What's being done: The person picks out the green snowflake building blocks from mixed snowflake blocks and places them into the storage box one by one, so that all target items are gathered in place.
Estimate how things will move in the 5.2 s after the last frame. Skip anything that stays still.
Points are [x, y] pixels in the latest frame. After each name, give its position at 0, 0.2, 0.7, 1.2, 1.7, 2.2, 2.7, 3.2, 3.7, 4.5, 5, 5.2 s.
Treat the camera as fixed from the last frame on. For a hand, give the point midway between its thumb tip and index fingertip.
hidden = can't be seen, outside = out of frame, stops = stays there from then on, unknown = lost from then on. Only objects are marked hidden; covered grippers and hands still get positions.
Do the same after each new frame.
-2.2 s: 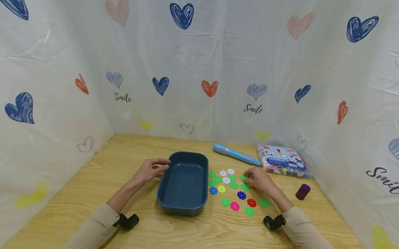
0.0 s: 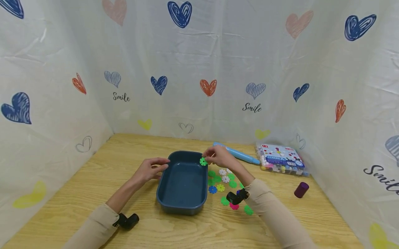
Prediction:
green snowflake block: [203, 162] [196, 161] [184, 162] [177, 165] [179, 167] stops
right hand: [202, 159] [195, 159] [183, 160] [176, 163] [176, 165] [186, 159] [222, 169] [249, 190] [261, 202] [262, 205] [263, 198] [261, 194]

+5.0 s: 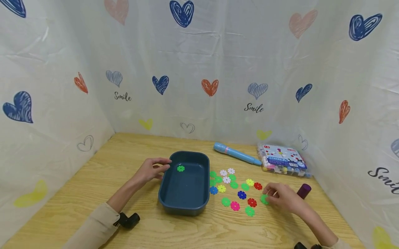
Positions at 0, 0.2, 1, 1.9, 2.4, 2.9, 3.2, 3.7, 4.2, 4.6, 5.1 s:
green snowflake block: [265, 199] [263, 196] [241, 182] [198, 169] [186, 167] [180, 170] [179, 173] stops
right hand: [264, 200] [262, 196] [239, 181] [196, 167] [184, 165] [178, 167] [177, 170] [177, 169] [194, 161] [217, 168] [240, 182]

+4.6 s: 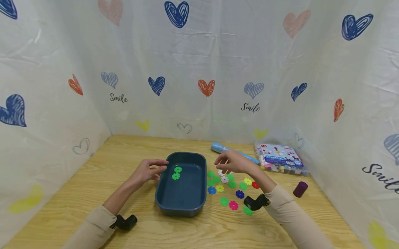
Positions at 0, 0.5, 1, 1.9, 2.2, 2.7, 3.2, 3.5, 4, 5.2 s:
green snowflake block: [243, 185] [243, 185] [243, 185] [244, 185] [246, 185] [243, 182] [235, 177] [224, 172] [199, 168] [176, 180]
right hand: [214, 168] [238, 182] [242, 187] [244, 187] [244, 186] [241, 181] [233, 174] [221, 170] [195, 167] [174, 178]

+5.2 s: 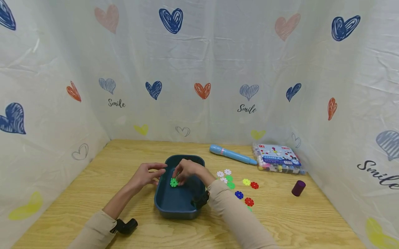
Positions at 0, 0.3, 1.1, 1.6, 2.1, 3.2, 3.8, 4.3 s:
green snowflake block: [174, 183] [173, 185] [169, 192] stops
right hand: [172, 180] [171, 182] [198, 173] [222, 188] [239, 204] [248, 214] [249, 211] [247, 203]

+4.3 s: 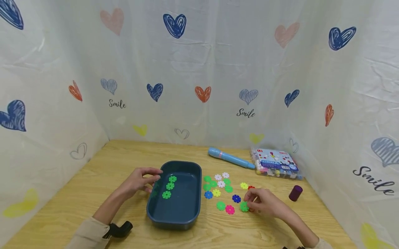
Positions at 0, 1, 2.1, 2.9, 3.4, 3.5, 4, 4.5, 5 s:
green snowflake block: [244, 206] [215, 185] [175, 187] [166, 200] stops
right hand: [245, 206] [214, 184] [171, 185] [162, 196] [170, 188] [173, 186] [206, 182] [223, 187] [226, 187]

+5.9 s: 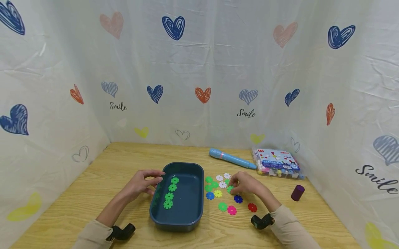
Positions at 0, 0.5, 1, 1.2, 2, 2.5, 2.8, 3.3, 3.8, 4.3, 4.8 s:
green snowflake block: [231, 189] [231, 188] [220, 178] [212, 178] [178, 188] [167, 203] [165, 209] [164, 216] stops
right hand: [229, 192] [229, 187] [219, 178] [212, 176] [175, 186] [164, 201] [161, 207] [162, 205] [182, 190] [212, 183] [226, 183]

